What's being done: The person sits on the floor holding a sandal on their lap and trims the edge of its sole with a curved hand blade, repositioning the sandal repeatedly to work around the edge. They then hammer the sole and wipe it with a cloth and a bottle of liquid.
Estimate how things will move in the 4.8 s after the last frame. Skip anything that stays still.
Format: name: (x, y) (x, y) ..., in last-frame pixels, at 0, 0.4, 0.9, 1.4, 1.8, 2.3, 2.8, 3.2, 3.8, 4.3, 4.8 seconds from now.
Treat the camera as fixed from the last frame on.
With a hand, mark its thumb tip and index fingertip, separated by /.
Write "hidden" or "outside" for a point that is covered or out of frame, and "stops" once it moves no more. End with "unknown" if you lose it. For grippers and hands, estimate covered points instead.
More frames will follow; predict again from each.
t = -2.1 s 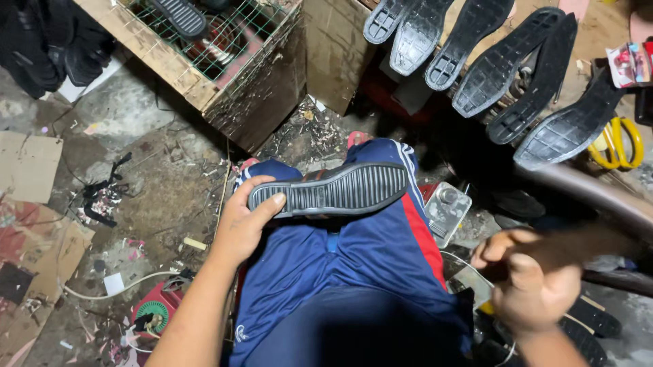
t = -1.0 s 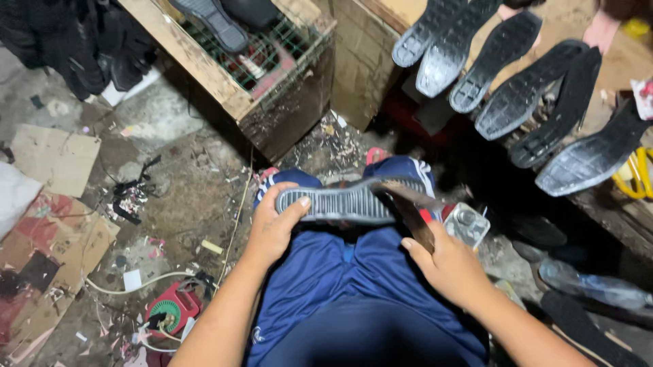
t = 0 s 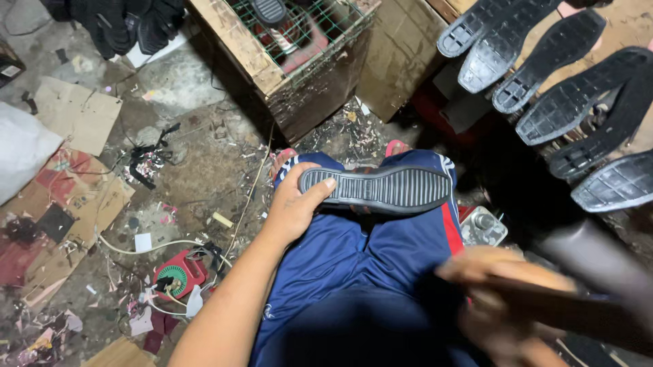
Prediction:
black shoe with brown strap on a wooden last: (373, 190) (372, 188) (368, 189) (376, 186) (346, 200) (327, 231) (321, 230) (321, 228) (319, 218) (323, 221) (330, 219)
cobbler's hammer with wooden handle: (571, 301) (407, 207) (485, 213) (371, 202) (475, 220) (390, 213) (373, 201) (391, 224) (384, 210) (358, 176) (379, 176)
left hand: (330, 183)/(325, 173) (333, 181)/(323, 165) (333, 211)/(326, 167) (332, 212)/(324, 168) (319, 204)/(310, 158) (312, 192)/(316, 181) (317, 191)/(317, 179) (304, 166)/(309, 191) (306, 160)/(305, 187) (320, 156)/(318, 182) (318, 153)/(315, 181)
right hand: (490, 298)/(493, 264) (405, 252)/(422, 251) (406, 241)/(405, 237) (372, 240)/(385, 223) (456, 233)/(454, 207) (383, 208)/(379, 219) (352, 223)/(369, 218) (364, 232)/(374, 224) (362, 215)/(373, 209) (336, 208)/(361, 192) (352, 189)/(365, 188)

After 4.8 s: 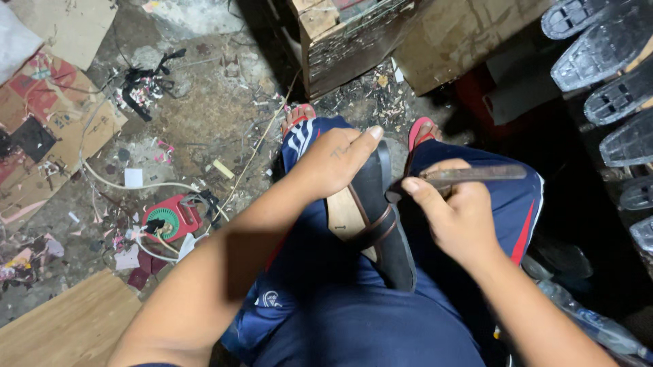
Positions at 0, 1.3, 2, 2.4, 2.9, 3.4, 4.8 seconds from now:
black shoe with brown strap on a wooden last: (374, 214) (388, 224) (416, 263) (380, 294) (347, 194) (360, 156) (366, 134)
cobbler's hammer with wooden handle: (449, 177) (474, 169) (538, 258) (506, 276) (462, 290) (442, 267) (456, 196)
left hand: (377, 133)/(361, 164) (393, 174)/(391, 158) (415, 300)/(424, 244) (400, 321)/(363, 249) (331, 236)/(350, 199) (347, 201)/(348, 157) (354, 184)/(351, 148)
right hand: (412, 186)/(425, 186) (440, 181)/(443, 175) (466, 270)/(465, 249) (445, 290)/(454, 285) (409, 288)/(423, 283) (389, 253)/(409, 257) (414, 194)/(427, 180)

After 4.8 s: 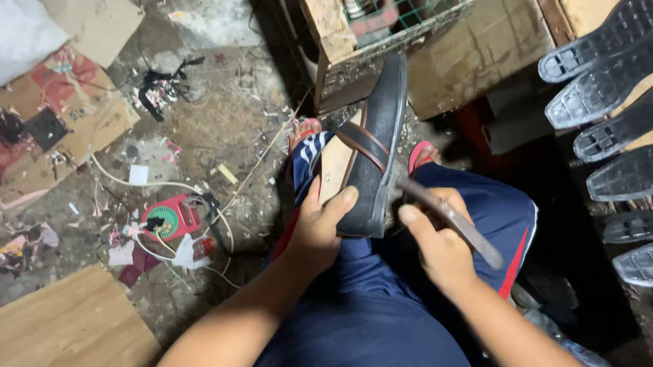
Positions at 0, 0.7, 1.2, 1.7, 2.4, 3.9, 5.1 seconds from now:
black shoe with brown strap on a wooden last: (369, 151) (398, 245) (402, 245) (401, 241) (366, 225) (354, 221) (366, 216)
cobbler's hammer with wooden handle: (445, 214) (469, 322) (492, 279) (467, 243) (449, 253) (423, 220) (440, 171)
left hand: (355, 194)/(354, 162) (385, 189)/(404, 189) (399, 201)/(401, 180) (415, 205)/(407, 175) (365, 192)/(362, 158) (349, 135)/(359, 136) (367, 130)/(381, 140)
right hand: (408, 209)/(420, 198) (441, 324)/(464, 306) (462, 288)/(467, 287) (432, 275)/(447, 266) (415, 259)/(428, 257) (393, 223)/(408, 217) (410, 174)/(417, 180)

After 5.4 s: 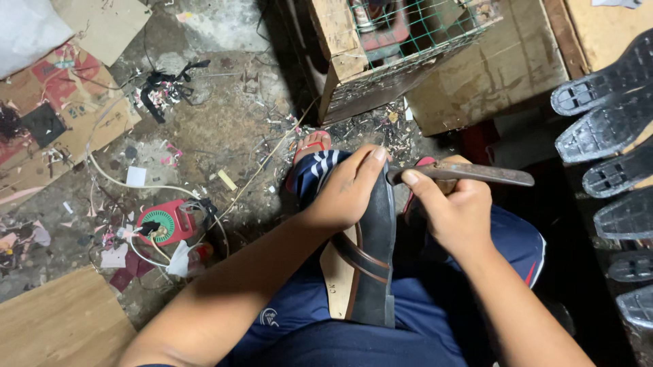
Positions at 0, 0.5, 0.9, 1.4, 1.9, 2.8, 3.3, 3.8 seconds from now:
black shoe with brown strap on a wooden last: (369, 245) (413, 277) (457, 311) (442, 287) (437, 299) (423, 275) (437, 324) (413, 331)
cobbler's hammer with wooden handle: (451, 172) (512, 268) (589, 340) outside (587, 334) (502, 356) outside outside
left hand: (385, 155)/(393, 160) (441, 325)/(414, 204) (460, 362)/(464, 251) (430, 331)/(466, 249) (440, 341)/(459, 250) (425, 314)/(425, 234) (441, 360)/(494, 293) outside/(464, 319)
right hand: (412, 177)/(427, 184) (488, 274)/(482, 270) (569, 356)/(552, 342) (475, 352)/outside (512, 329)/(546, 323) (440, 321)/(474, 331) outside outside

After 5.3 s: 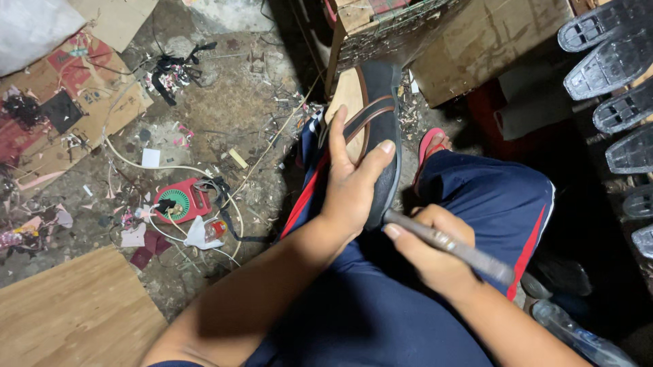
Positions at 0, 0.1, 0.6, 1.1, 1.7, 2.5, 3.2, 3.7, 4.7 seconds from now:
black shoe with brown strap on a wooden last: (372, 138) (373, 133) (375, 137) (378, 140) (377, 135) (429, 214) (416, 240) (415, 234) (415, 229)
cobbler's hammer with wooden handle: (441, 241) (439, 245) (442, 224) (453, 216) (446, 204) (497, 289) (514, 318) (507, 252) (487, 213)
left hand: (387, 147)/(343, 109) (391, 147)/(349, 105) (374, 153)/(350, 117) (374, 160)/(358, 122) (382, 169)/(363, 124) (407, 146)/(404, 113) (418, 170)/(409, 164) (416, 166)/(404, 164) (418, 163)/(403, 166)
right hand: (395, 229)/(420, 241) (393, 231)/(423, 245) (390, 226)/(408, 232) (403, 207)/(416, 216) (399, 197)/(424, 207) (463, 308)/(496, 270) (473, 315)/(486, 312) (462, 262)/(472, 262) (440, 229)/(449, 227)

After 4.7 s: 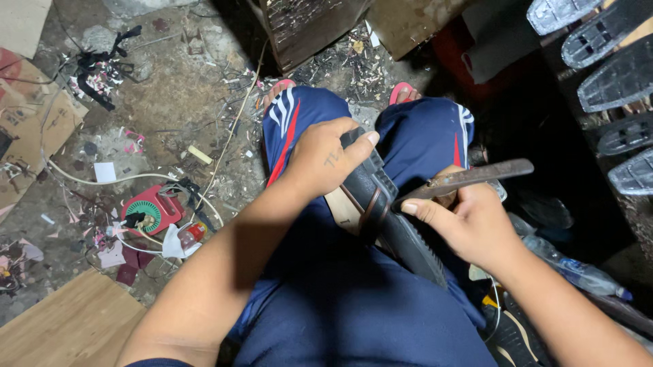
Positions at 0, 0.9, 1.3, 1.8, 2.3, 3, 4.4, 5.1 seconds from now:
black shoe with brown strap on a wooden last: (383, 209) (386, 206) (391, 211) (393, 214) (345, 164) (324, 179) (356, 133) (406, 145)
cobbler's hammer with wooden handle: (454, 180) (443, 150) (402, 137) (457, 168) (490, 147) (403, 185) (523, 213) (539, 174)
left hand: (374, 138)/(361, 141) (379, 132)/(354, 143) (372, 134)/(359, 140) (380, 134)/(363, 149) (350, 104)/(321, 101) (359, 111)/(334, 98) (321, 45)/(314, 41) (361, 126)/(345, 107)
right hand: (407, 207)/(417, 201) (400, 178)/(414, 174) (380, 179)/(399, 146) (423, 192)/(433, 192) (465, 184)/(462, 141) (370, 183)/(373, 145) (478, 206)/(480, 190) (492, 247)/(511, 214)

